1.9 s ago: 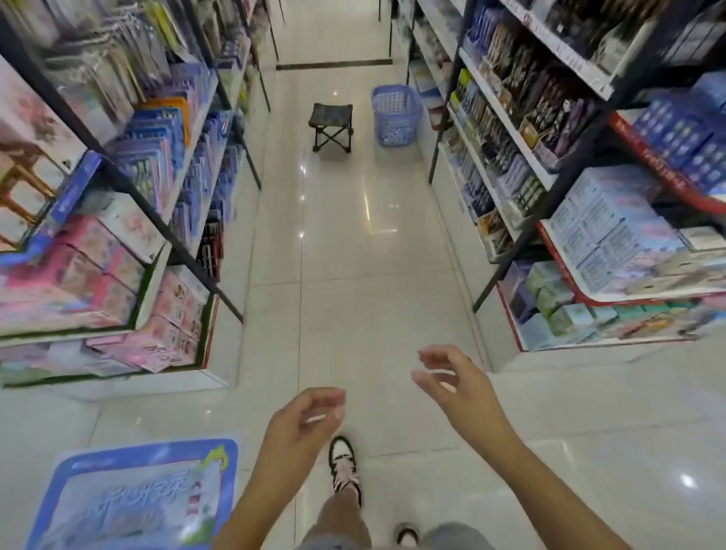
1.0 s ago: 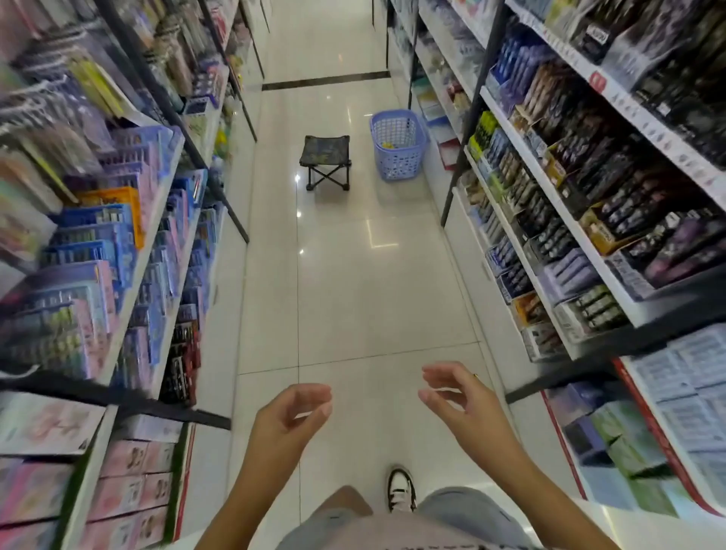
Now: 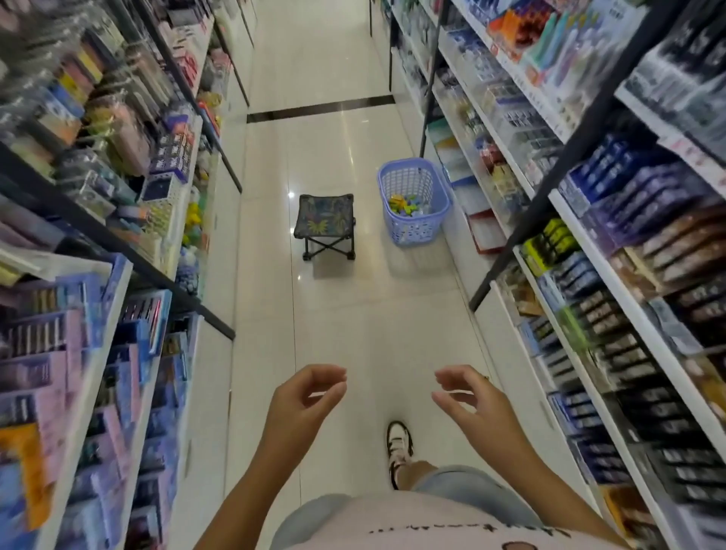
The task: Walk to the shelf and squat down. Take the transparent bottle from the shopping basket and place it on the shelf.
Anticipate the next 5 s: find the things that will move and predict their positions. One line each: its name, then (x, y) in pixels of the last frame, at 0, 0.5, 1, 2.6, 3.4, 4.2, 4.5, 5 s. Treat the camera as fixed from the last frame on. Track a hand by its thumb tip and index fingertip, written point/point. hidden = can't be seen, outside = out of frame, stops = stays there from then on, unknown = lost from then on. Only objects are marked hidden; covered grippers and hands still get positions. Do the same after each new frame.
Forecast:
left hand: (342, 386)/(345, 375) (316, 220)/(317, 213) (345, 107)/(347, 102) (413, 200)/(415, 200) (412, 210)/(416, 203) (413, 199)/(413, 200) (407, 204)/(410, 201) (408, 198)/(411, 198)
right hand: (433, 393)/(433, 377) (373, 194)/(372, 185) (383, 135)/(385, 128) (423, 216)/(426, 220) (420, 204)/(425, 203) (415, 207)/(421, 202) (411, 200)/(421, 204) (411, 201)/(411, 201)

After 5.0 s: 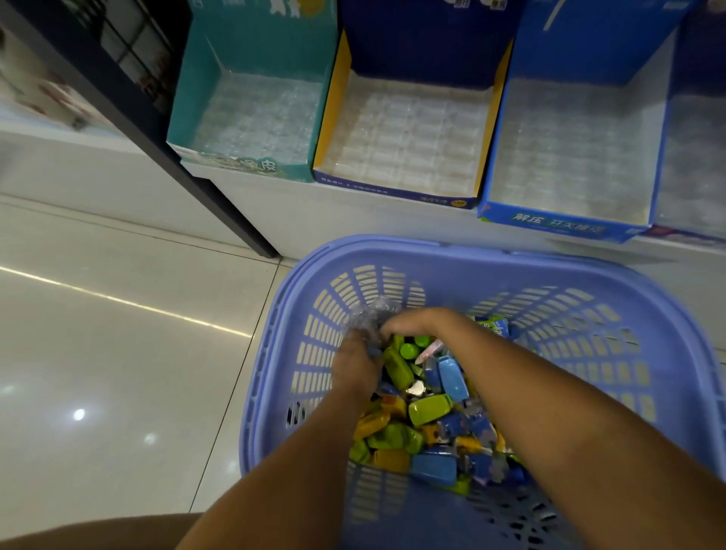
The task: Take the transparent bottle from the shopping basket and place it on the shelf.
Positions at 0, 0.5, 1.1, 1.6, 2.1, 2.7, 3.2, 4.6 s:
left hand: (373, 350)/(367, 335) (373, 336)/(370, 331) (386, 389)/(368, 377) (401, 387)/(388, 382) (373, 353)/(366, 356) (372, 392)/(335, 384) (396, 369)/(385, 382) (444, 407)/(449, 411)
right hand: (384, 340)/(389, 346) (380, 385)/(389, 391) (487, 489)/(516, 499) (391, 337)/(385, 323) (378, 335)/(383, 320) (436, 337)/(435, 324) (411, 349)/(409, 330) (491, 394)/(497, 380)

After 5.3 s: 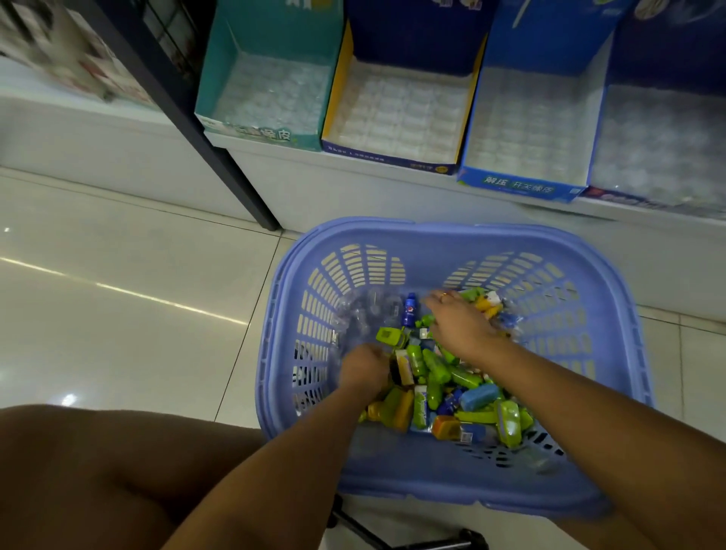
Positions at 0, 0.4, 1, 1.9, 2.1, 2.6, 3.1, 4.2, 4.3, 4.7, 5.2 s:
small transparent bottle: hidden hidden hidden (530, 290) (628, 273) outside outside stops
small transparent bottle: hidden hidden hidden (497, 260) (590, 232) outside outside outside outside outside outside
left hand: (380, 357)/(381, 362) (372, 350)/(363, 316) (378, 319)/(378, 313) (488, 262)/(522, 278) (579, 242)/(606, 259) outside outside outside outside outside outside
right hand: (435, 321)/(422, 295) (379, 308)/(366, 288) (386, 319)/(380, 300) (560, 305)/(560, 265) (630, 307)/(663, 247) outside outside outside outside outside outside

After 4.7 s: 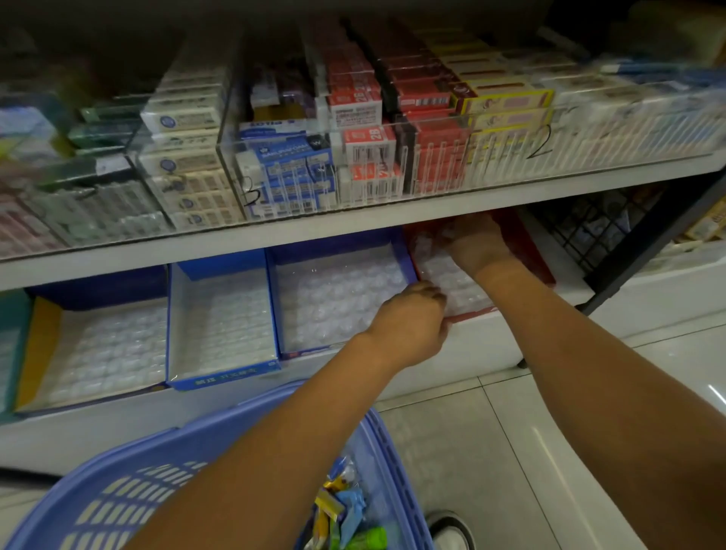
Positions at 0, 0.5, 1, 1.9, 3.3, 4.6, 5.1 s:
small transparent bottle: hidden hidden hidden hidden (491, 244) (476, 235) (476, 236)
small transparent bottle: hidden hidden hidden hidden (397, 323) (441, 297) (446, 278)
left hand: (446, 315)/(442, 294) (344, 351)/(353, 340) outside (198, 517)/(198, 501) (400, 322)/(406, 318) (453, 297)/(441, 287) (459, 277)/(447, 263)
right hand: (444, 232)/(449, 234) (391, 277)/(403, 288) (309, 425)/(317, 412) (208, 501)/(204, 484) (493, 248)/(499, 225) (483, 234)/(473, 219) (455, 245)/(460, 243)

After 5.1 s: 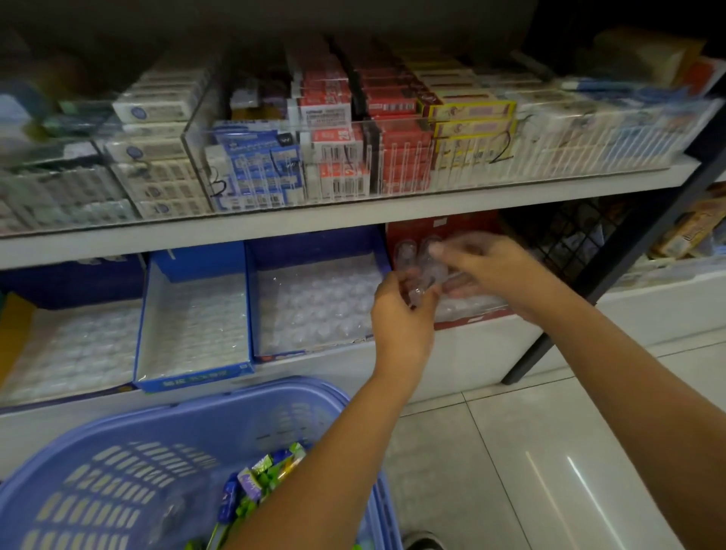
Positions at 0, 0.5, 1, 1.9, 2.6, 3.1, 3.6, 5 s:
small transparent bottle: (422, 284) (469, 256) stops
small transparent bottle: hidden hidden hidden hidden (225, 446) (475, 256) (447, 254) (437, 264)
small transparent bottle: hidden hidden hidden hidden (205, 477) (317, 324) (383, 266) (412, 269)
left hand: (434, 283)/(423, 269) (465, 350)/(454, 292) (387, 371)/(388, 350) outside/(149, 541) (175, 480)/(192, 466) (295, 325)/(321, 310) (379, 266)/(373, 252) (239, 519)/(249, 509)
right hand: (430, 251)/(437, 250) (458, 260)/(467, 246) (391, 281)/(401, 277) (168, 520)/(162, 503) (213, 443)/(216, 421) (459, 257)/(482, 247) (429, 254)/(453, 249) (289, 506)/(299, 482)

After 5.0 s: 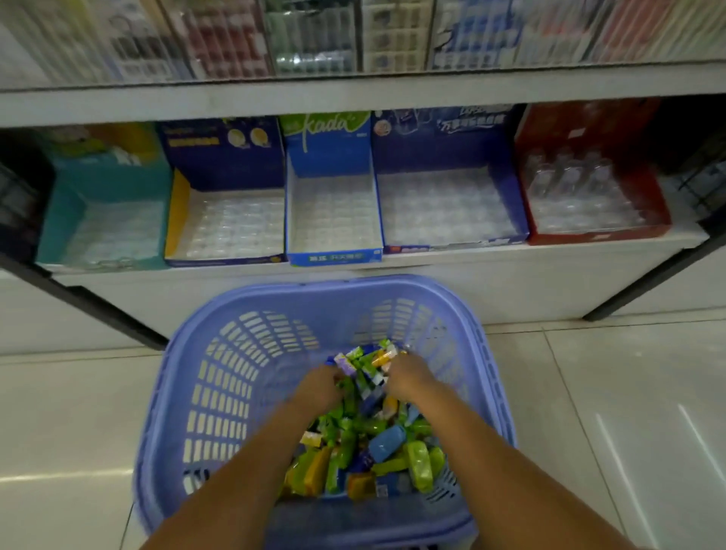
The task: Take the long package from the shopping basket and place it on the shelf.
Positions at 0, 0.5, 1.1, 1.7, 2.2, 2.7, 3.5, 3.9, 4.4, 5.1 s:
long purple and yellow package: (383, 358) (389, 377) (409, 293) (359, 153) (359, 165) stops
long purple and yellow package: (344, 364) (347, 354) (352, 337) (340, 208) (337, 214) (347, 184) (360, 173) stops
long green package: hidden hidden hidden hidden hidden hidden hidden (363, 377) (366, 372) (393, 324)
left hand: (342, 387)/(347, 383) (352, 377)/(349, 361) (364, 309)/(344, 345) (339, 196)/(342, 211) (337, 201)/(343, 217) (338, 184)/(330, 181) (354, 235)/(352, 216) (327, 387)/(335, 385) (356, 386)/(349, 388) (354, 386)/(343, 389)
right hand: (387, 383)/(392, 368) (386, 367)/(389, 367) (406, 293)/(405, 281) (363, 136)/(362, 148) (360, 148)/(367, 155) (347, 182)/(347, 173) (357, 165)/(358, 163) (363, 355)/(368, 354) (374, 374)/(376, 363) (399, 326)/(387, 327)

